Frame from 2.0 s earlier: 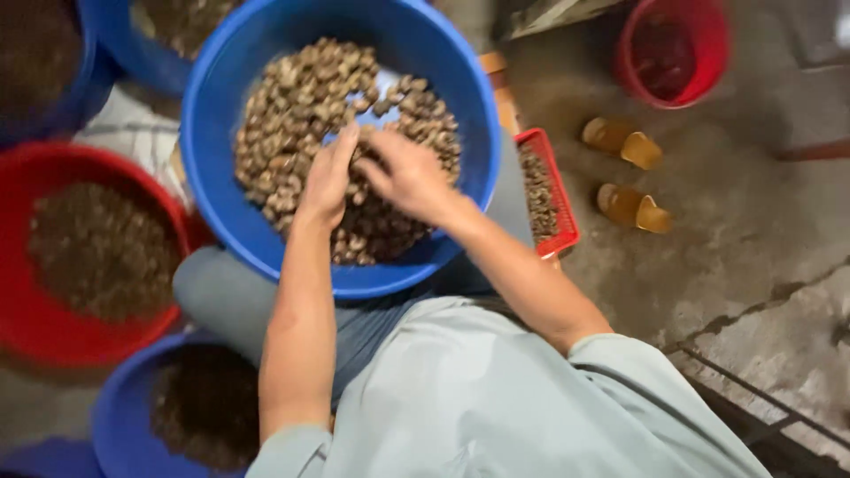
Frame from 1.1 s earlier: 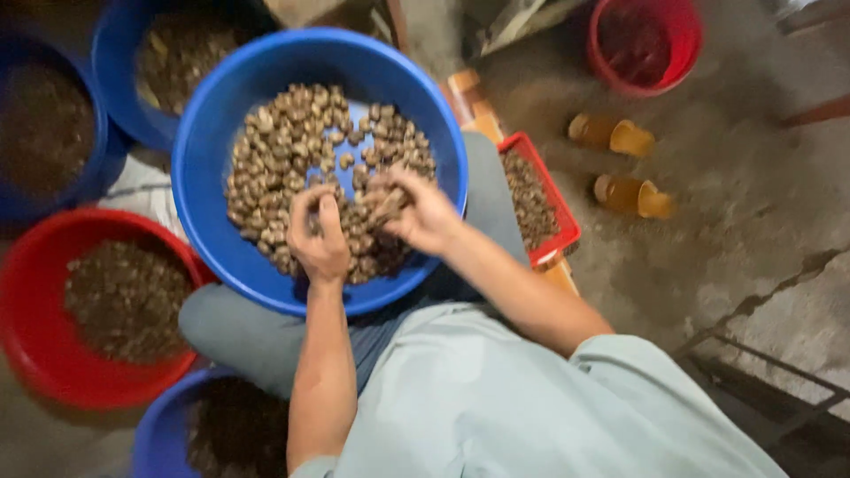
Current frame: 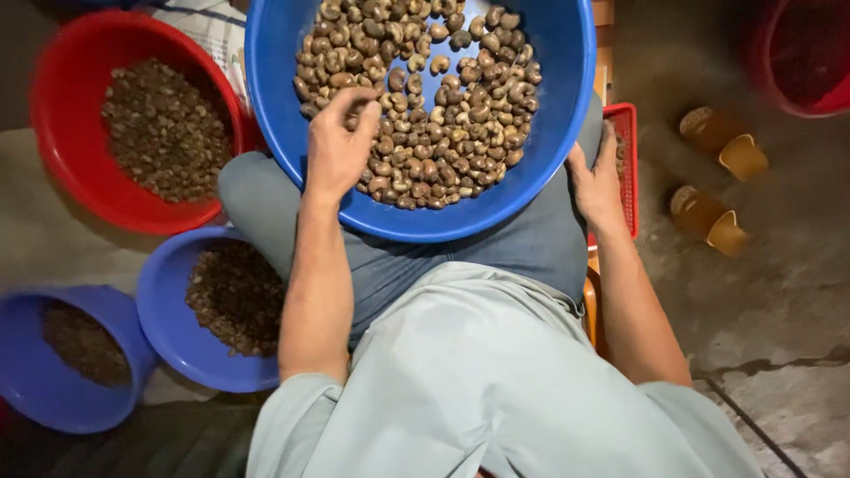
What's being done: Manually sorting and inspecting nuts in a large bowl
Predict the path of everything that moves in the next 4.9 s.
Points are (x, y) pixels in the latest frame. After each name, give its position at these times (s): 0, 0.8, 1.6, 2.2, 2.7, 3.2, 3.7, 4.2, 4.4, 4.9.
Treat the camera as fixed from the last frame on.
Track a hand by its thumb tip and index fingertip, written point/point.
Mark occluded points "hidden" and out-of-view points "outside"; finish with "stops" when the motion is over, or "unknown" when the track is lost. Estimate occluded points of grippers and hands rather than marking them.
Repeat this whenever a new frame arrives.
handful of cashew nuts: hidden hidden hidden hidden hidden hidden hidden (394, 128) (390, 125) (420, 153)
left hand: (375, 109)/(379, 94) (410, 103)/(412, 89) (379, 71)/(378, 83) (406, 121)/(401, 98) (407, 123)/(409, 100) (408, 101)/(413, 100) (421, 134)/(413, 106) (414, 109)/(416, 116) (401, 99)/(425, 98) (449, 162)/(456, 133)
right hand: (571, 142)/(607, 124) (569, 149)/(612, 123) (480, 115)/(458, 95) (447, 88)/(456, 73) (470, 61)/(476, 46) (470, 67)/(470, 57) (465, 81)/(469, 64) (485, 82)/(501, 59) (486, 86)/(502, 75) (486, 89)/(501, 68)

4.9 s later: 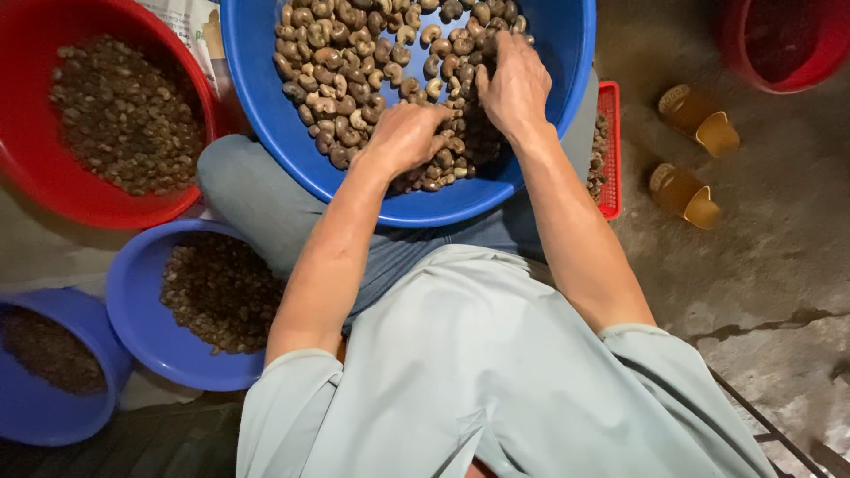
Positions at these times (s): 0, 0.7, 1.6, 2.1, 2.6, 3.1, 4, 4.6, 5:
handful of cashew nuts: (414, 135) (420, 104) (422, 99) (418, 92) (446, 89) (542, 104) hidden hidden hidden
left hand: (446, 144)/(451, 114) (454, 98)/(448, 108) (428, 85)/(448, 80) (424, 52)/(438, 67) (436, 51)/(435, 53) (441, 63)/(442, 66) (435, 86)/(433, 83) (324, 84)/(324, 75) (335, 82)/(328, 85)
right hand: (482, 67)/(498, 45) (482, 65)/(492, 50) (478, 66)/(499, 56) (449, 70)/(458, 59) (472, 33)/(435, 62) (557, 61)/(536, 63) (604, 135)/(600, 116) unknown

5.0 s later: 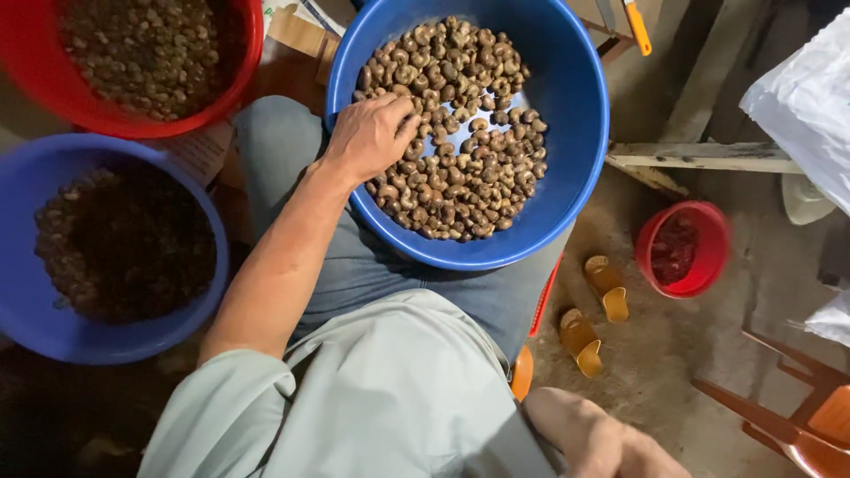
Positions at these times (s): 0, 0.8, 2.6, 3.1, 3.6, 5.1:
left hand: (417, 118)/(408, 118) (426, 113)/(422, 111) (433, 123)/(425, 123) (439, 118)/(436, 121) (442, 154)/(432, 160) (442, 154)/(458, 158)

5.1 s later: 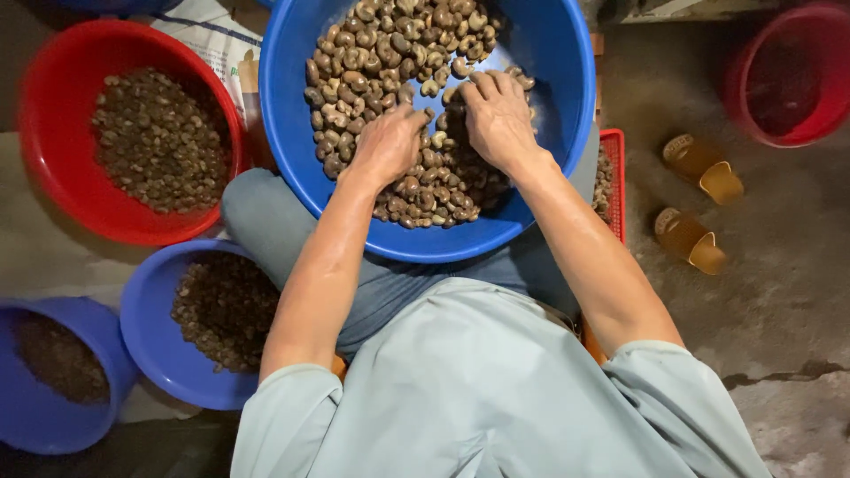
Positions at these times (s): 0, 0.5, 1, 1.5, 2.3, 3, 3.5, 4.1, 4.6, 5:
handful of cashew nuts: hidden hidden hidden hidden hidden hidden hidden hidden (389, 74) (411, 95)
left hand: (403, 131)/(423, 125) (392, 121)/(402, 102) (391, 127)/(409, 97) (398, 113)/(406, 88) (413, 119)/(408, 104) (399, 110)/(402, 93) (403, 112)/(423, 78) (424, 109)/(426, 83) (402, 77)/(404, 69) (403, 53)/(418, 80)
right hand: (474, 108)/(464, 85) (461, 117)/(442, 105) (448, 87)/(431, 76) (432, 84)/(436, 78) (444, 110)/(412, 72) (440, 66)/(439, 44) (459, 77)/(470, 72) (466, 68)/(474, 63) (430, 59)/(446, 42) (417, 96)/(417, 79)

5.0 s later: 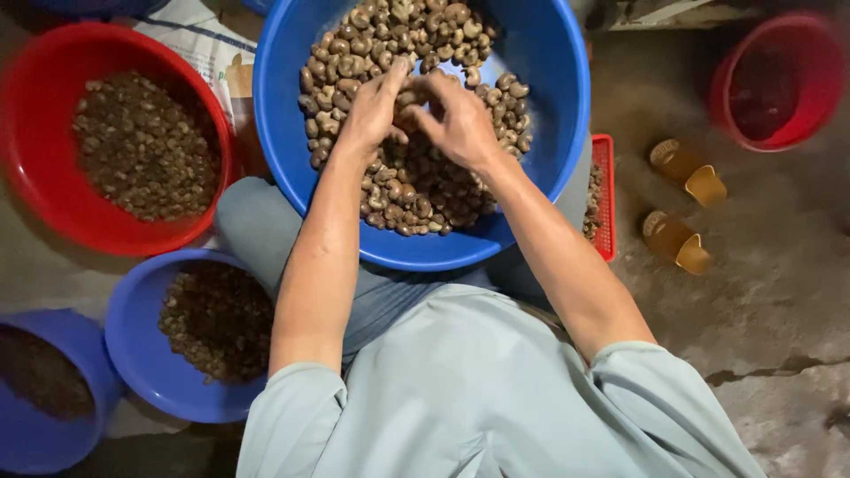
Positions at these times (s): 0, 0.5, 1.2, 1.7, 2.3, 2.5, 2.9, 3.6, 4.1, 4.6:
handful of cashew nuts: (409, 104) (397, 100) (379, 94) (412, 130) (400, 115) (400, 115) (411, 116) (405, 118) (403, 112) (398, 110)
left hand: (402, 62)/(416, 88) (405, 106)/(403, 112) (386, 65)/(396, 74) (433, 101)/(420, 90) (421, 90)/(404, 92) (412, 97)/(411, 85) (414, 71)/(424, 107) (423, 92)/(417, 92) (421, 83)/(415, 86) (417, 76)/(411, 85)
right hand: (415, 104)/(415, 88) (456, 84)/(453, 76) (436, 68)/(442, 62) (435, 129)/(432, 98) (468, 86)/(463, 72) (479, 89)/(477, 69) (427, 124)/(427, 104) (450, 115)/(460, 93) (434, 93)/(459, 35) (450, 160)/(451, 118)

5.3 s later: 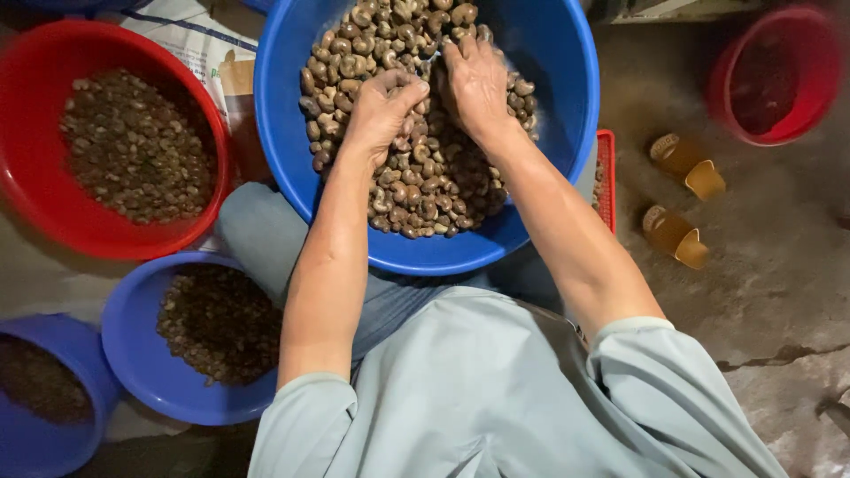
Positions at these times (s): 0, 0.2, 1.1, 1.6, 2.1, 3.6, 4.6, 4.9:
handful of cashew nuts: (406, 113) (408, 108) (411, 105) (410, 103) (408, 102) (468, 154) (568, 212) (628, 222)
left hand: (426, 88)/(422, 86) (428, 91)/(425, 89) (429, 94)/(431, 91) (430, 94)/(430, 95) (430, 92)/(416, 81) (435, 103)/(435, 103) (450, 162)/(450, 144) (465, 168)/(466, 159)
right hand: (456, 65)/(455, 54) (469, 75)/(467, 71) (472, 65)/(465, 51) (475, 48)/(485, 51) (477, 33)/(473, 26) (488, 112)/(454, 130) (572, 180)/(555, 178) (642, 205)/(631, 207)

